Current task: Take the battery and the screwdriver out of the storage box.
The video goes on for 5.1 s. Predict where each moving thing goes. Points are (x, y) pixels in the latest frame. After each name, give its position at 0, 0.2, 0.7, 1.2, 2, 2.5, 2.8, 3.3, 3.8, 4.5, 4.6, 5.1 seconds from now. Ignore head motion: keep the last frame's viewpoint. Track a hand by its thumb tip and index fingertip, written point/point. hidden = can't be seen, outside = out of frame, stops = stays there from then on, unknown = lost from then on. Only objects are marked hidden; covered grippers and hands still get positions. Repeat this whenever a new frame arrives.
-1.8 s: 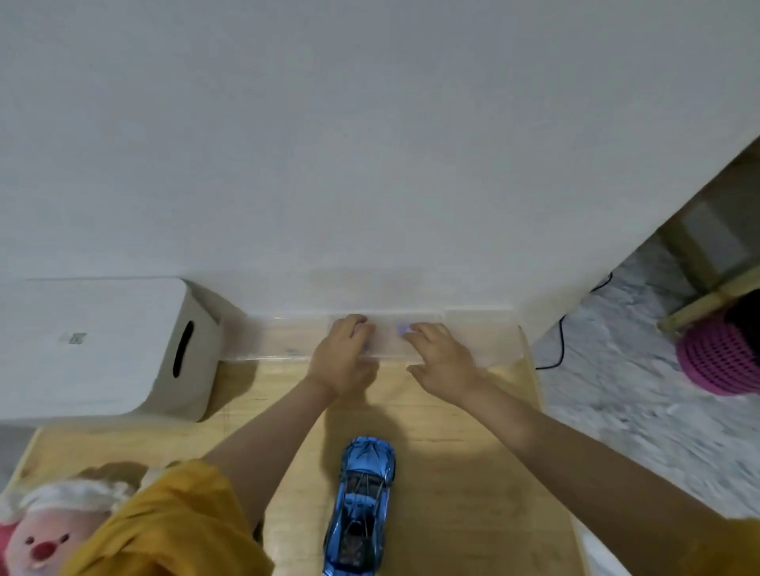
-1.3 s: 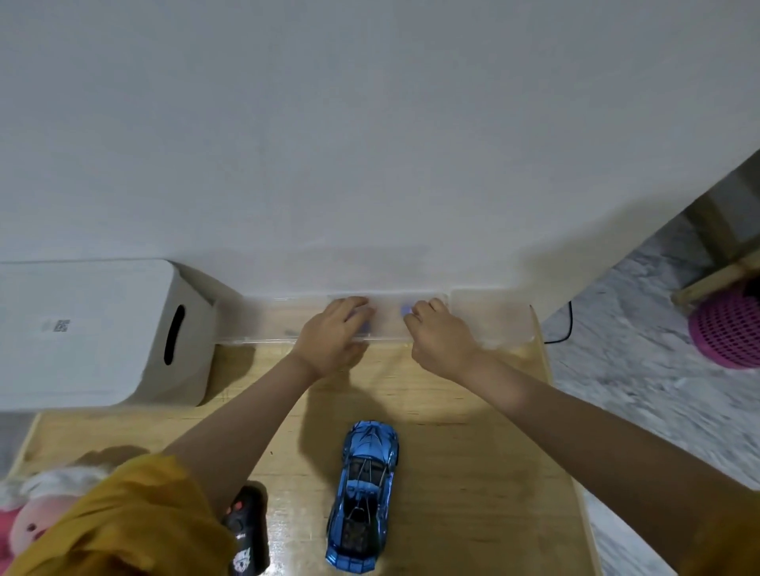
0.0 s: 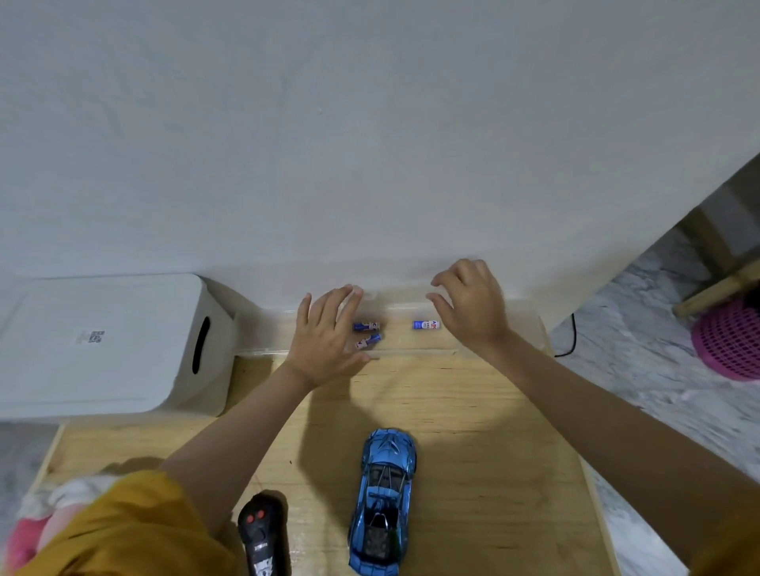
bunch of new blue batteries: (386, 330) (386, 330) (386, 330) (357, 329) (369, 342) (422, 386) (428, 392) stops
left hand: (376, 353)/(354, 293) (368, 352)/(349, 290) (364, 356)/(344, 289) (367, 353)/(345, 291) (366, 354)/(345, 290) (362, 363)/(345, 287) (358, 365)/(345, 291) (358, 365)/(346, 292) (351, 354)/(356, 310) (366, 366)/(373, 350) (360, 373)/(373, 352) (329, 369)/(341, 330)
right hand: (437, 293)/(441, 285) (420, 313)/(427, 316) (400, 333)/(411, 345) (365, 330)/(367, 336) (360, 339)/(364, 348) (423, 387)/(425, 384) (423, 397)/(431, 382) (426, 392)/(433, 370) (440, 330)/(432, 306) (467, 354)/(431, 337) (467, 358)/(432, 341) (430, 382)/(410, 344)

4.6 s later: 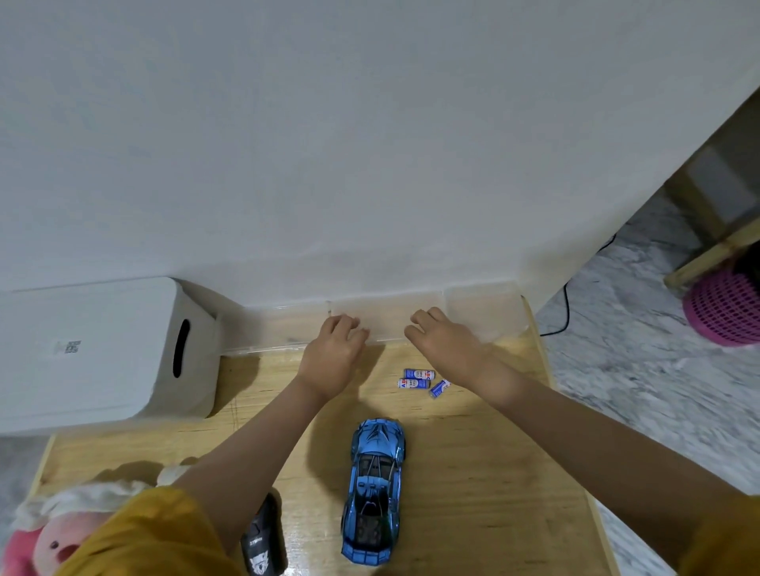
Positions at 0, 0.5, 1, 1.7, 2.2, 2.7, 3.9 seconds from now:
shallow clear plastic box: (273, 328) (273, 328) (256, 330) (251, 330) (246, 334) (240, 332) (246, 327)
left hand: (346, 365)/(358, 344) (314, 364)/(323, 324) (253, 353)/(256, 325) (255, 338)/(260, 323) (241, 360)/(235, 303) (274, 335)/(232, 292) (272, 350)/(225, 290)
right hand: (451, 343)/(415, 329) (415, 369)/(393, 333) (293, 355)/(285, 329) (294, 344)/(278, 325) (282, 306)/(278, 295) (285, 296)/(296, 299) (299, 339)/(294, 331)

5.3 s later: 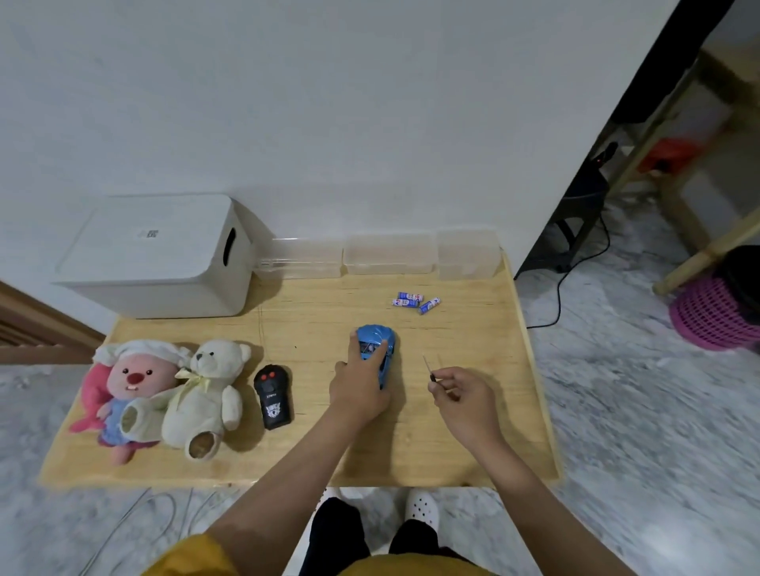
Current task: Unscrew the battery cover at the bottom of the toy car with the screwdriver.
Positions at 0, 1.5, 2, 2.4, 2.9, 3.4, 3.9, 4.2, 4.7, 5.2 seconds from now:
blue toy car: (374, 356) (392, 369) (389, 359) (394, 334) (402, 322) (401, 321) (394, 328) stops
small black screwdriver: (431, 374) (423, 367) (425, 340) (426, 311) (442, 292) (447, 298) (436, 308) (435, 310) (438, 310) (423, 296)
black battery cover: hidden (396, 356) (392, 353) (393, 328) (402, 317) (404, 318) (397, 324) stops
left hand: (388, 385)/(384, 337) (402, 371)/(384, 325) (414, 381)/(380, 329) (416, 360)/(379, 307) (422, 346)/(383, 301) (418, 339)/(388, 299) (413, 344)/(382, 306) (411, 346)/(379, 310) (417, 351)/(383, 314) (410, 345)/(379, 307)
right hand: (430, 384)/(429, 377) (414, 362)/(414, 366) (416, 352)/(416, 356) (432, 318)/(433, 317) (452, 288)/(446, 282) (458, 293)/(452, 284) (449, 302)/(440, 295) (449, 301)/(440, 293) (450, 299)/(442, 295) (429, 282)/(451, 263)

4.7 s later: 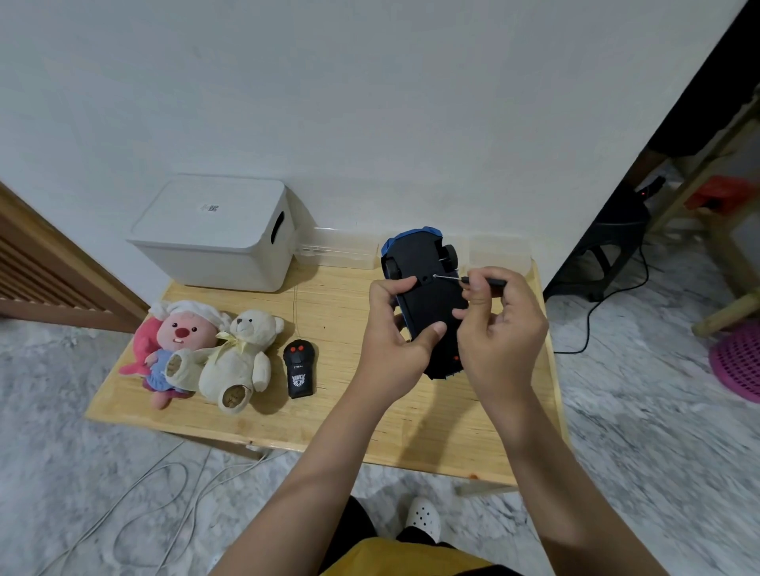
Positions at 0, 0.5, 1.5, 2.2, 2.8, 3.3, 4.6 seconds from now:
blue toy car: (426, 303) (426, 300) (418, 296) (413, 303) (413, 317) (402, 351) (406, 360)
small black screwdriver: (468, 279) (456, 262) (444, 256) (440, 259) (447, 273) (485, 361) hidden
black battery cover: (429, 303) (429, 296) (419, 287) (410, 293) (412, 310) (403, 343) (407, 351)
left hand: (442, 325)/(416, 283) (436, 318)/(413, 278) (426, 314)/(410, 273) (422, 320)/(404, 279) (418, 333)/(398, 294) (406, 363)/(389, 329) (412, 378)/(400, 333)
right hand: (479, 274)/(472, 272) (462, 256)/(484, 239) (447, 251)/(464, 239) (442, 258)/(458, 244) (452, 267)/(480, 269) (484, 364)/(490, 366) (417, 350)/(419, 338)

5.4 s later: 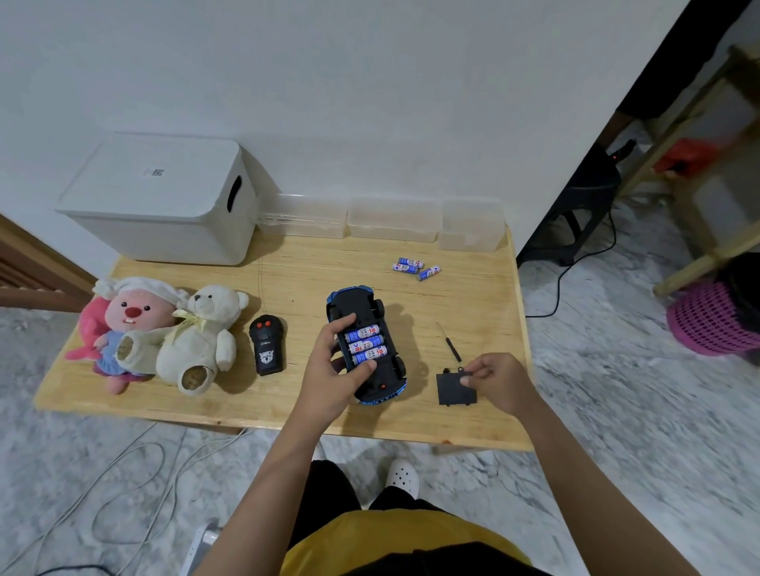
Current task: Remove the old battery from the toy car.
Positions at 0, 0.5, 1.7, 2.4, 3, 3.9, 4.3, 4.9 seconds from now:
blue toy car: (366, 346) (365, 342) (374, 330) (365, 323) (363, 317) (385, 335) (389, 346) (386, 361)
bunch of old blue batteries: (366, 344) (365, 342) (376, 328) (374, 329) (380, 323) (398, 328) (399, 329) (392, 343)
left hand: (372, 366)/(357, 318) (370, 363)/(355, 315) (390, 359)/(369, 307) (393, 365)/(359, 301) (397, 358)/(357, 298) (400, 368)/(379, 301) (394, 374)/(385, 318) (391, 386)/(382, 334)
right hand: (463, 382)/(465, 375) (455, 362)/(460, 358) (376, 316)/(390, 314) (402, 323)/(386, 325) (378, 319)/(396, 319) (384, 343)/(383, 327) (387, 357)/(371, 334) (385, 371)/(377, 340)

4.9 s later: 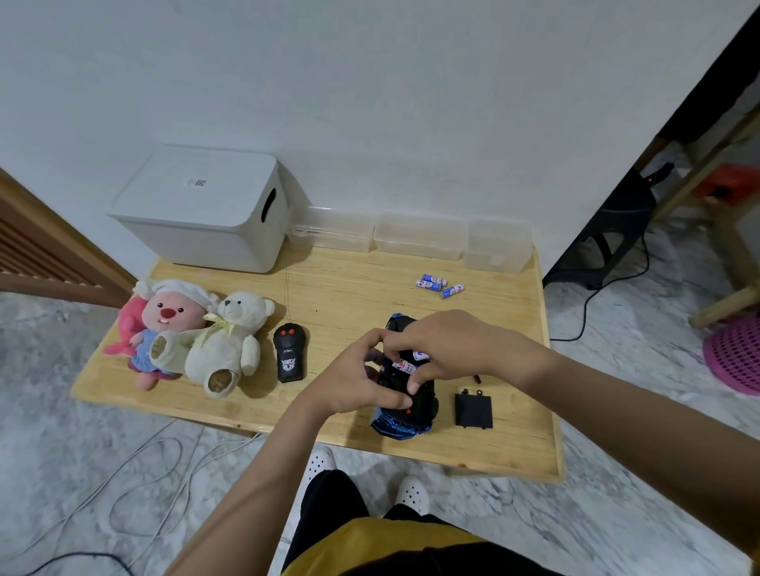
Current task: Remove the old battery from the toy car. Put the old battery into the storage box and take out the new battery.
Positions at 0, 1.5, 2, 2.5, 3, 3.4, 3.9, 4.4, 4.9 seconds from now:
blue toy car: (405, 378) (393, 359) (396, 368) stops
bunch of old blue batteries: (412, 361) (461, 327) (523, 278) (527, 263) (526, 267) (527, 268) (524, 267) (525, 261) (540, 233)
left hand: (409, 404)/(403, 350) (398, 357)/(386, 310) (464, 270)/(453, 240) (477, 263)/(484, 231) (485, 260)/(483, 237) (486, 259)/(483, 240) (485, 260)/(482, 242) (480, 262)/(481, 236) (506, 246)/(478, 206)
right hand: (404, 388)/(397, 356) (461, 288)/(456, 305) (496, 264)/(501, 268) (508, 259)/(511, 237) (506, 260)/(512, 241) (507, 262)/(511, 243) (506, 261)/(509, 244) (507, 255)/(510, 239) (515, 227)/(521, 219)

